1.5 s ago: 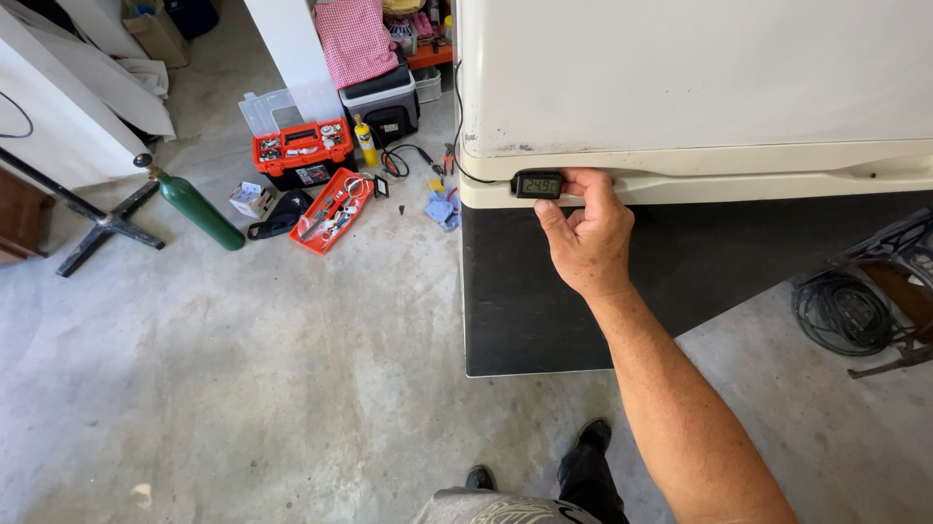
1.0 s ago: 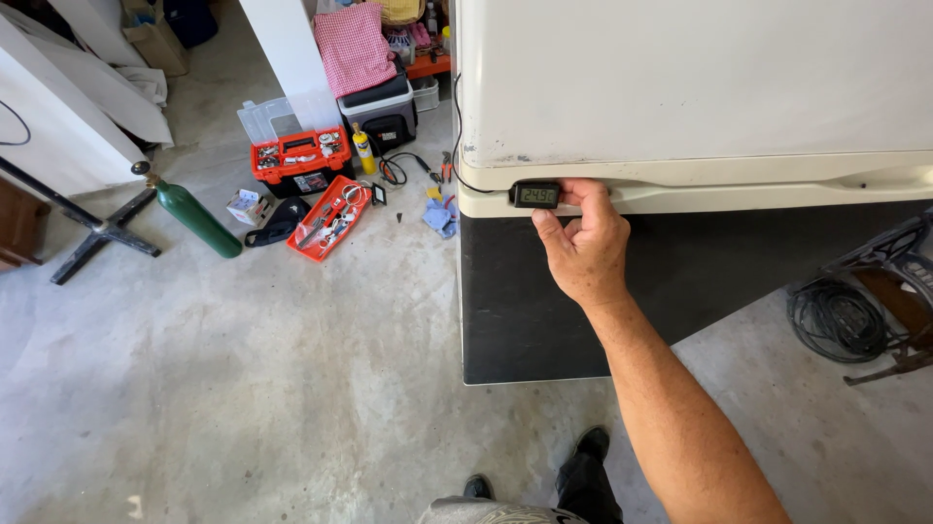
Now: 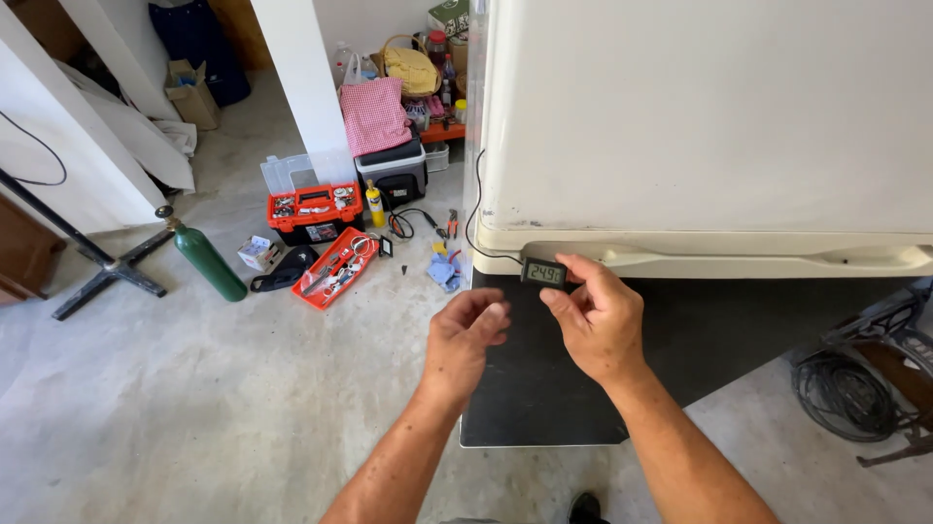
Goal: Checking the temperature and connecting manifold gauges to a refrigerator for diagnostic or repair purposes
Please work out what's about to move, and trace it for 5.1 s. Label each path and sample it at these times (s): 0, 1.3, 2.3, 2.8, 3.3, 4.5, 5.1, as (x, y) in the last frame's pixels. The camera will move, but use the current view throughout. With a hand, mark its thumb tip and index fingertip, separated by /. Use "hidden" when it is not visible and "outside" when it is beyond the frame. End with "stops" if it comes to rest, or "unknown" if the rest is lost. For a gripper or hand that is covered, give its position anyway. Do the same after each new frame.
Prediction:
black digital thermometer: (544, 272) (536, 291) (542, 291) (544, 294) (545, 290) (546, 249) (545, 247)
left hand: (498, 309)/(499, 298) (508, 283)/(526, 281) (534, 310)/(527, 269) (536, 313)/(530, 274) (537, 310)/(526, 270) (528, 260)/(526, 249) (529, 260)/(526, 247)
right hand: (547, 287)/(563, 257) (541, 303)/(550, 267) (549, 312)/(559, 268) (563, 315)/(572, 274) (563, 310)/(570, 272) (559, 256)/(562, 251) (558, 254)/(560, 253)

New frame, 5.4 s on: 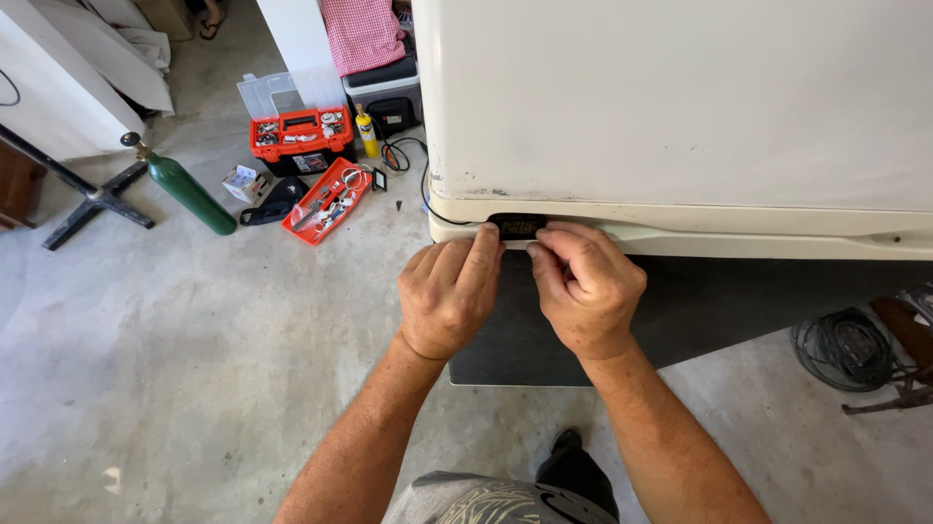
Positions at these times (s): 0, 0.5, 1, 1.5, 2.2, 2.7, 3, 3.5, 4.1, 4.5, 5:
left hand: (495, 244)/(491, 229) (497, 244)/(490, 227) (499, 245)/(490, 224) (499, 250)/(488, 227) (499, 247)/(490, 227) (494, 244)/(487, 225) (494, 245)/(487, 226) (495, 245)/(488, 224) (494, 246)/(487, 226) (496, 260)/(489, 238) (504, 274)/(489, 235)
right hand: (534, 235)/(538, 232) (533, 237)/(548, 223) (540, 241)/(554, 219) (536, 241)/(552, 217) (535, 243)/(547, 216) (538, 243)/(544, 214) (534, 239)/(542, 212) (532, 239)/(542, 210) (533, 239)/(545, 211) stops

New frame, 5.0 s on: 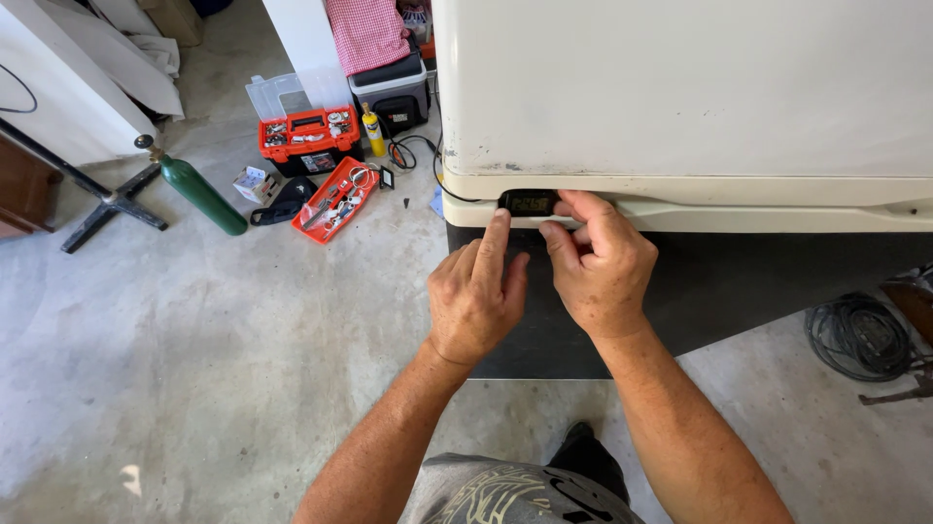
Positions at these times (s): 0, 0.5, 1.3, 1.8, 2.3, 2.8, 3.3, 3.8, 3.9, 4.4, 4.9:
left hand: (519, 250)/(504, 210) (535, 260)/(500, 196) (529, 258)/(503, 197) (524, 252)/(503, 201) (525, 248)/(507, 201) (526, 251)/(509, 204) (521, 255)/(503, 209) (473, 280)/(457, 242) (454, 285)/(439, 249) (386, 314)/(381, 298) (316, 238)/(318, 227)
right hand: (546, 216)/(565, 187) (547, 217)/(562, 196) (552, 217)/(559, 190) (553, 216)/(559, 192) (555, 213)/(559, 192) (552, 214)/(558, 194) (554, 219)/(566, 198) (550, 261)/(576, 242) (538, 273)/(562, 253) (451, 328)/(457, 308) (354, 276)/(360, 263)

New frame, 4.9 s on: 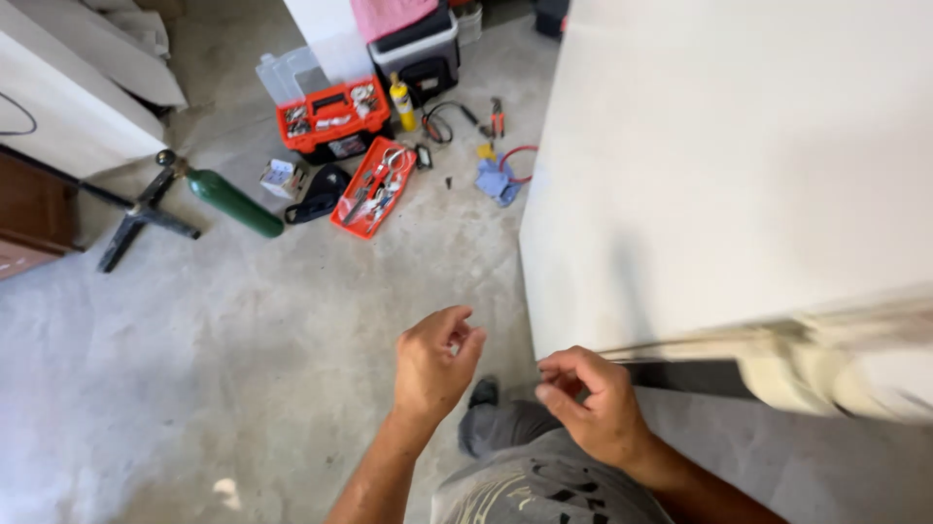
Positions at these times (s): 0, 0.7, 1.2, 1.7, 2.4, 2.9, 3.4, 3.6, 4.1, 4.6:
manifold gauge set with hoses: hidden (570, 189) (570, 189) (570, 189) (570, 189) (570, 189) (570, 189) (570, 189) (572, 189) (578, 167)
left hand: (473, 329)/(470, 312) (319, 268)/(319, 271) (292, 83)/(295, 90) outside outside outside (616, 33)/(614, 40) (603, 70)/(601, 77) (608, 74)/(607, 78) (602, 114)/(600, 114)
right hand: (540, 385)/(542, 366) (473, 213)/(479, 207) (443, 53)/(455, 46) outside outside/(635, 1) (621, 16)/(622, 25) (599, 101)/(599, 110) (581, 136)/(579, 142) (572, 168)/(565, 176) (574, 152)/(570, 150)

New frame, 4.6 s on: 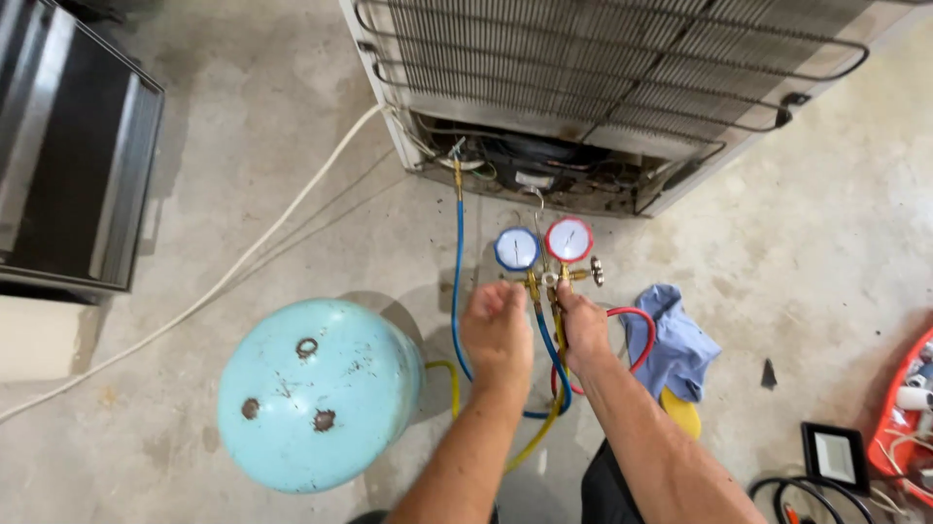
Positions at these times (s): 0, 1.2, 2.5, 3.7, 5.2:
manifold gauge set with hoses: (547, 262) (574, 275) (571, 269) (568, 274) (563, 278)
left hand: (517, 287)/(515, 297) (506, 254)/(527, 270) (506, 247)/(523, 268) (504, 249)/(520, 272) (497, 255)/(515, 279)
right hand: (560, 281)/(558, 300) (613, 286)/(566, 318) (616, 281)/(570, 316) (615, 287)/(568, 317) (610, 289)/(565, 320)

